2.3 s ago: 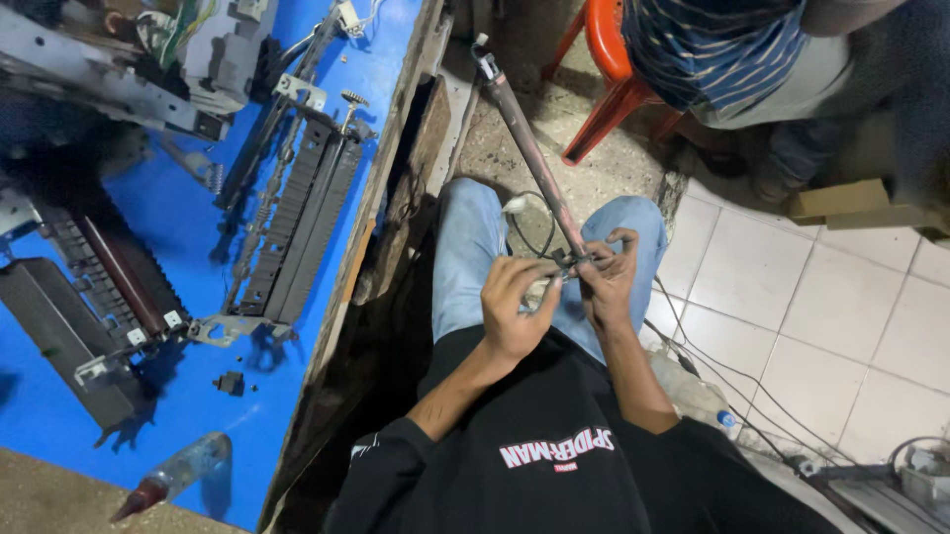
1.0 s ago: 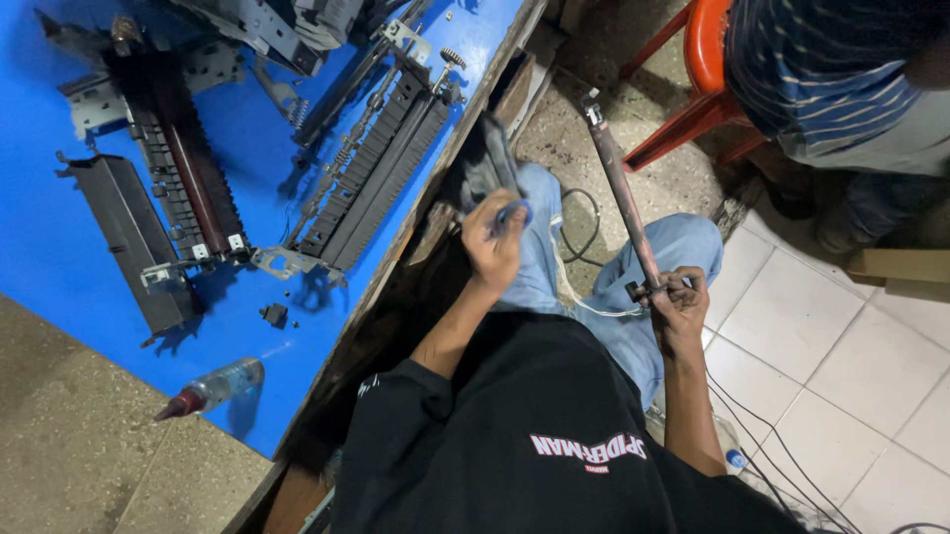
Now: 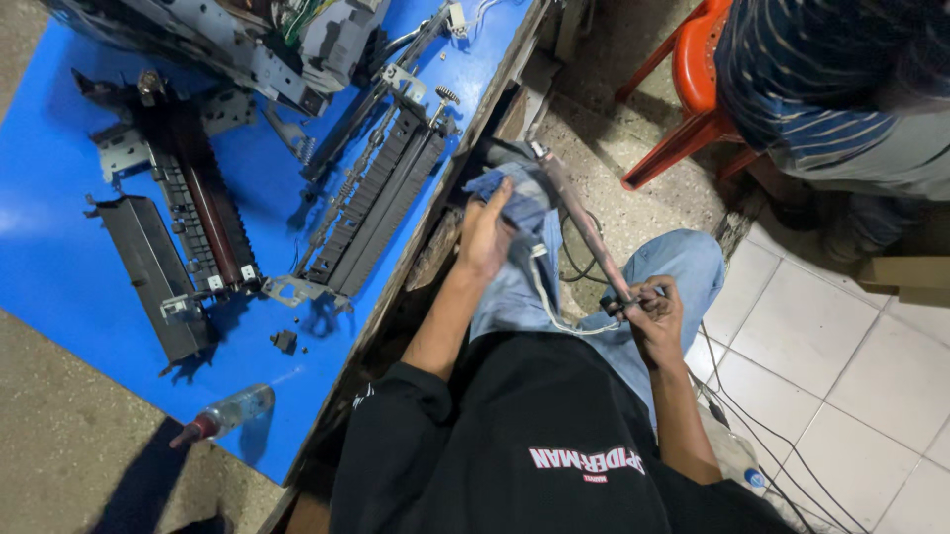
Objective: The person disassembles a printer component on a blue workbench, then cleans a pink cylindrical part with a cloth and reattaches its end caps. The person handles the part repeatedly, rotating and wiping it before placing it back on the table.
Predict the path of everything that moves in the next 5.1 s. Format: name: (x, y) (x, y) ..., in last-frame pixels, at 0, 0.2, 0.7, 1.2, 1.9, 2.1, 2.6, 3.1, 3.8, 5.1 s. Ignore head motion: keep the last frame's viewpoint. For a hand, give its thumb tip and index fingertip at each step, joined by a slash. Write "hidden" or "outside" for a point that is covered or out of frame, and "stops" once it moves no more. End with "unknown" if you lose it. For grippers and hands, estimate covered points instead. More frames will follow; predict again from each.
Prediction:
pink fuser roller with white wire: (580, 224) (568, 218) (558, 219) (561, 222) (534, 217) (531, 216) (538, 223) (553, 213) (532, 200) (566, 241)
blue-grey checked cloth: (512, 202) (524, 200) (523, 188) (535, 171) (502, 173) (500, 171) (513, 183) (523, 185) (493, 151) (515, 199)
left hand: (509, 181)/(518, 178) (492, 190)/(523, 183) (524, 197)/(537, 183) (544, 184)/(548, 170) (504, 177)/(497, 162) (496, 173)/(495, 163) (510, 191)/(524, 185) (517, 175)/(523, 165) (465, 139)/(487, 130) (531, 212)/(546, 205)
right hand: (628, 305)/(645, 286) (618, 300)/(633, 281) (613, 296)/(620, 277) (601, 312)/(606, 295) (582, 296)/(598, 277) (582, 291)/(597, 274) (582, 297)/(589, 282) (617, 309)/(630, 290) (629, 315)/(647, 309) (621, 317)/(644, 317)

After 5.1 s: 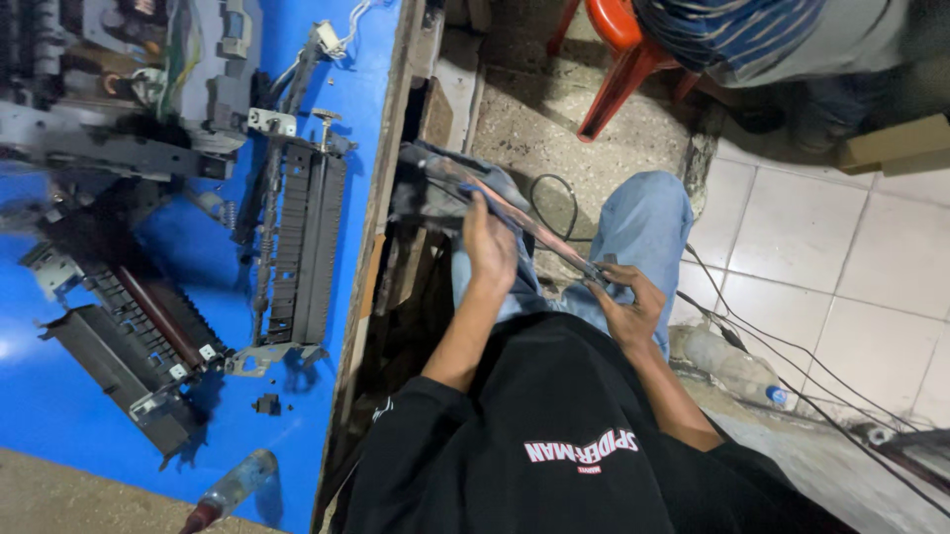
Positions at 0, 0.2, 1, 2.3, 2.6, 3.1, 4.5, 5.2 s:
pink fuser roller with white wire: (517, 218) (516, 218) (529, 221) (553, 169) (538, 162) (529, 187) (567, 186) (577, 239)
blue-grey checked cloth: (457, 187) (458, 187) (475, 189) (508, 193) (502, 179) (493, 150) (466, 194) (460, 218)
left hand: (475, 197)/(490, 185) (500, 210)/(504, 200) (519, 202)/(521, 197) (581, 207)/(587, 218) (549, 174)/(562, 183) (471, 118)/(494, 121) (543, 238)/(544, 237) (540, 277)/(529, 273)
right hand: (587, 282)/(610, 278) (589, 280)/(610, 266) (587, 279)/(596, 269) (591, 249)/(593, 249) (587, 249)/(586, 251) (598, 258)/(588, 265) (560, 215)/(539, 202) (570, 255)/(571, 238)

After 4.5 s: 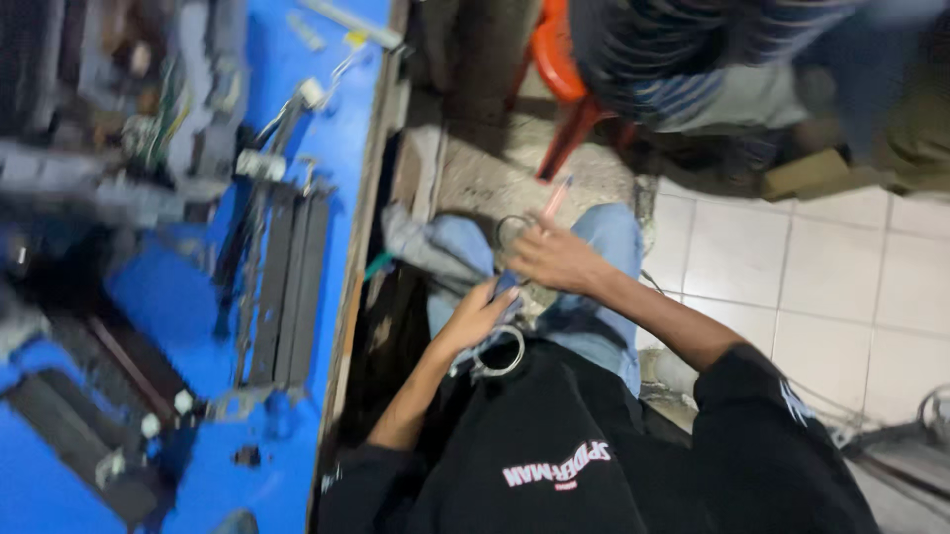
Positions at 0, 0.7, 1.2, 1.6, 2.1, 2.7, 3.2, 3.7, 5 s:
pink fuser roller with white wire: (531, 245) (546, 293) (551, 295) (557, 292) (579, 290) (574, 260) (570, 253) (586, 232) (628, 221)
blue-grey checked cloth: (442, 255) (454, 276) (431, 284) (421, 285) (417, 276) (388, 242) (396, 236) (394, 256) (418, 248)
left hand: (513, 293)/(515, 292) (513, 329)/(504, 327) (507, 327)/(497, 330) (516, 328)/(510, 315) (476, 258)/(483, 264) (451, 257)/(415, 248) (411, 244)/(379, 245) (371, 247)/(347, 243) (564, 312)/(577, 298)
right hand: (526, 271)/(507, 259) (541, 308)/(541, 292) (560, 293)/(567, 285) (565, 301)/(570, 291) (572, 302)/(571, 294) (574, 266)/(573, 276) (569, 248)/(563, 261) (597, 215)/(581, 238) (651, 211)/(620, 234)

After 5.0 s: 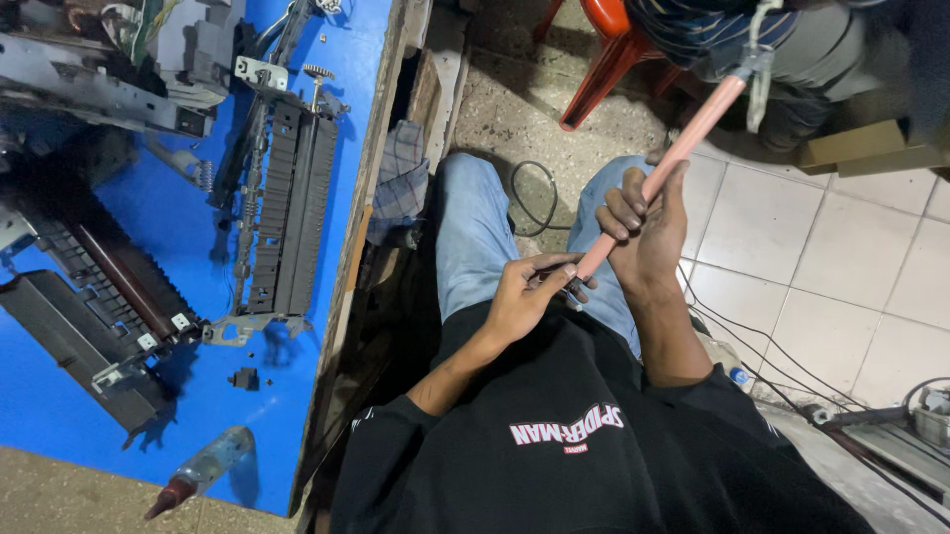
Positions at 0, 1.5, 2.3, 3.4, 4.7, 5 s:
pink fuser roller with white wire: (661, 174) (633, 191) (606, 211) (632, 216) (660, 215) (649, 221)
left hand: (571, 270)/(586, 255) (555, 272)/(549, 243) (539, 281)/(538, 259) (532, 259)/(529, 229) (537, 213)/(543, 212) (544, 217)/(548, 213)
right hand: (691, 164)/(649, 188) (680, 156)/(648, 158) (679, 144)/(658, 147) (679, 146)/(657, 156) (572, 229)/(554, 206) (565, 234)/(555, 213)

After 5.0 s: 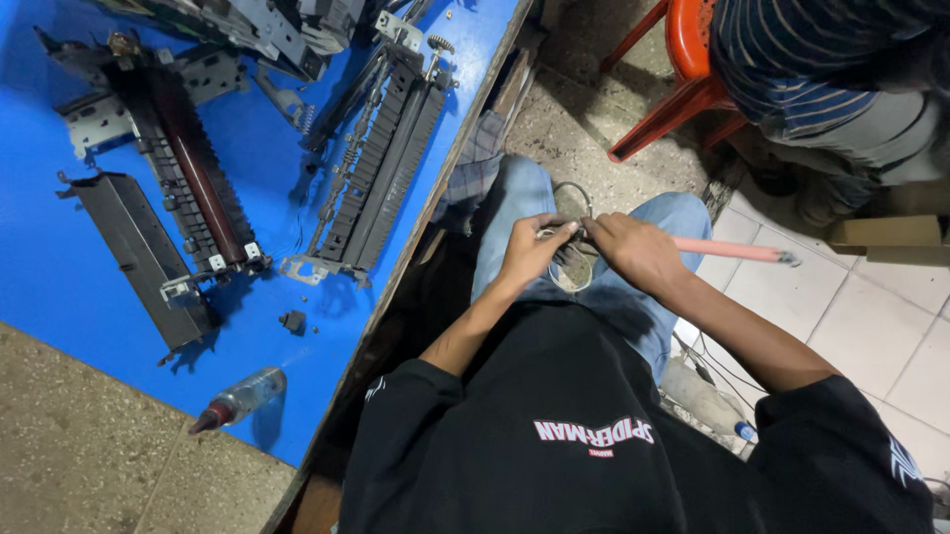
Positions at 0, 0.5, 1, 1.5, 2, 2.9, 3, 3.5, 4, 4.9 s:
pink fuser roller with white wire: (678, 243) (687, 245) (673, 243) (700, 238) (649, 261) (582, 235) (548, 254) (444, 292) (427, 331) (206, 455)
small black plastic end cap: (294, 320) (294, 320) (294, 320) (294, 320) (294, 320) (294, 320) (294, 320) (294, 320) (294, 320) (242, 334)
left hand: (574, 226)/(576, 223) (579, 234)/(584, 229) (591, 245)/(591, 232) (579, 243)/(582, 229) (589, 270)/(591, 254) (525, 288)/(521, 268) (498, 312)/(492, 290) (394, 365)/(364, 349) (374, 414)/(357, 385) outside/(229, 513)
right hand: (597, 244)/(590, 222) (596, 237)/(592, 203) (596, 257)/(588, 208) (668, 241)/(675, 228) (639, 281)/(665, 277) (579, 227)/(584, 220) (572, 223)/(573, 215) (533, 220)/(519, 201) (518, 261)/(499, 240) (254, 349)/(234, 351)

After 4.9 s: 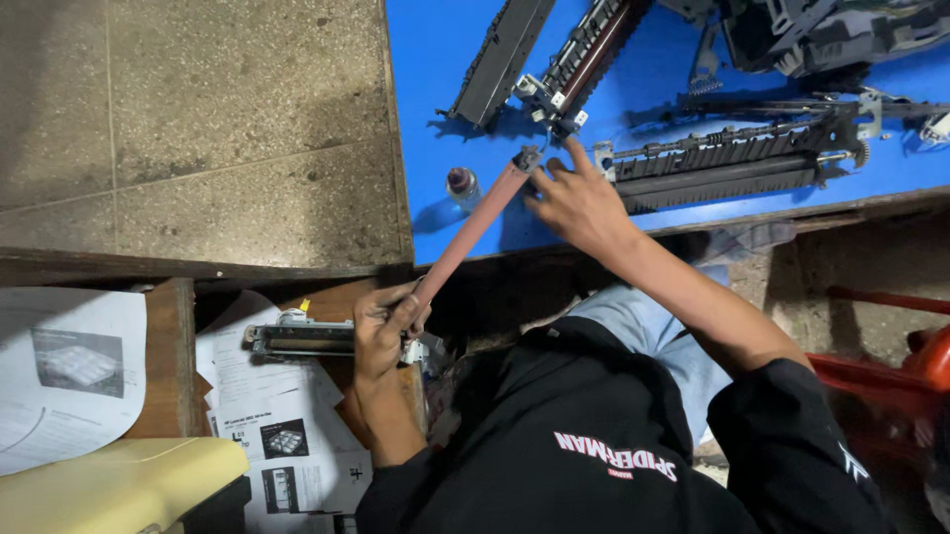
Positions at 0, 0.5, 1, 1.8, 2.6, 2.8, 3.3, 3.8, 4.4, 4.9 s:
pink fuser roller with white wire: (472, 231) (512, 218) (673, 250) (759, 275) (742, 278) (743, 286) (748, 309) (775, 316) (770, 324) (772, 329)
small black plastic end cap: (540, 194) (619, 203) (810, 230) (897, 245) (860, 267) (859, 282) (892, 308) (885, 309) (882, 321) (877, 327)
left hand: (413, 299)/(427, 281) (444, 279)/(457, 265) (564, 277)/(576, 269) (646, 286)/(667, 289) (674, 288)/(690, 288) (674, 294)/(690, 296) (671, 312)/(686, 323) (677, 316)/(694, 330) (675, 318)/(691, 331) (683, 325)/(701, 336)
right hand: (550, 207)/(533, 197) (611, 222)/(640, 185) (816, 248)/(851, 235) (943, 265)/outside (885, 288)/(913, 256) (889, 290)/(925, 270) (900, 312)/(947, 308) (901, 318)/(947, 309) (904, 331)/(942, 321) (899, 339)/(935, 332)

